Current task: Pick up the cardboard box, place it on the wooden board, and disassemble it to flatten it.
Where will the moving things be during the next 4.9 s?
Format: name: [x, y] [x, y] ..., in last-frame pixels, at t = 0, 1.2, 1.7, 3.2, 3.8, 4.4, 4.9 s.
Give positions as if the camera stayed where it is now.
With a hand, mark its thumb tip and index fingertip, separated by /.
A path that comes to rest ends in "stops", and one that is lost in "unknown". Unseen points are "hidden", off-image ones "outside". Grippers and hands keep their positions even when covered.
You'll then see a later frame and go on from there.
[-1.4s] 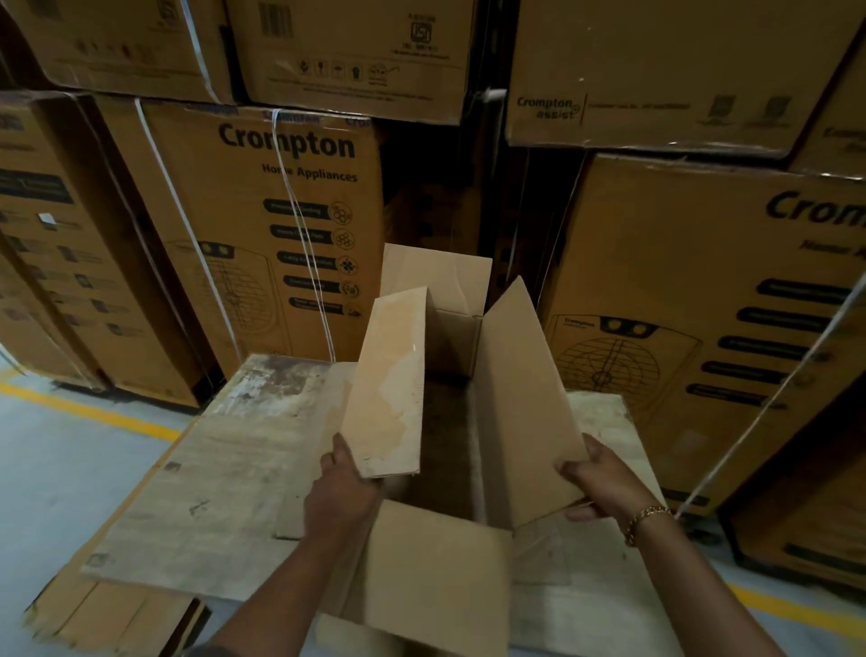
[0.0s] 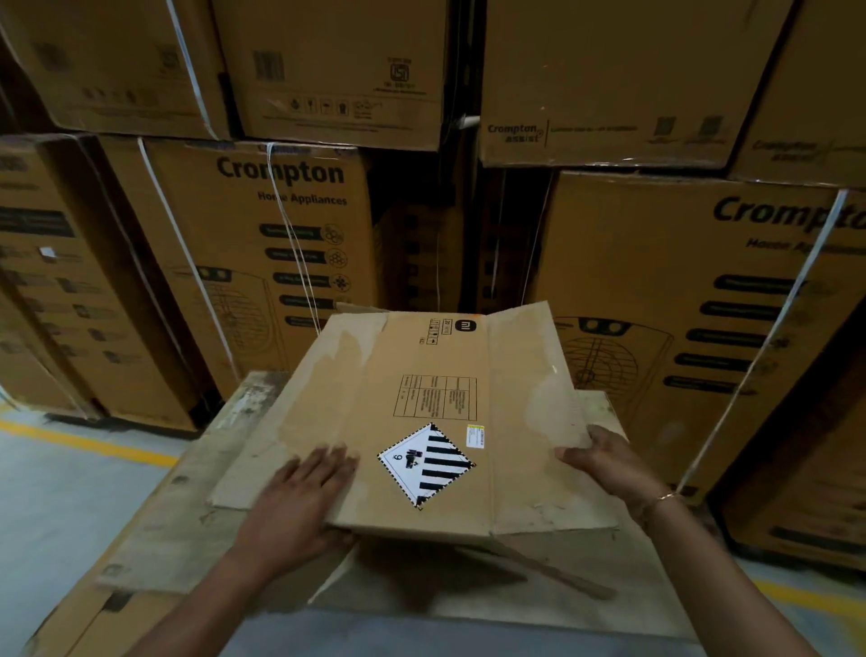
brown cardboard box with hazard label: [422, 413] [364, 394] [413, 535] [300, 552] outside outside [1, 506]
left hand: [353, 548]/[346, 470] [217, 455]/[243, 422] outside/[296, 626] outside outside outside outside
right hand: [554, 452]/[561, 436] [508, 491]/[486, 447] outside/[483, 649] [458, 577]/[469, 624] [128, 542]/[144, 585] [67, 526]/[80, 544] [82, 537]/[93, 560]

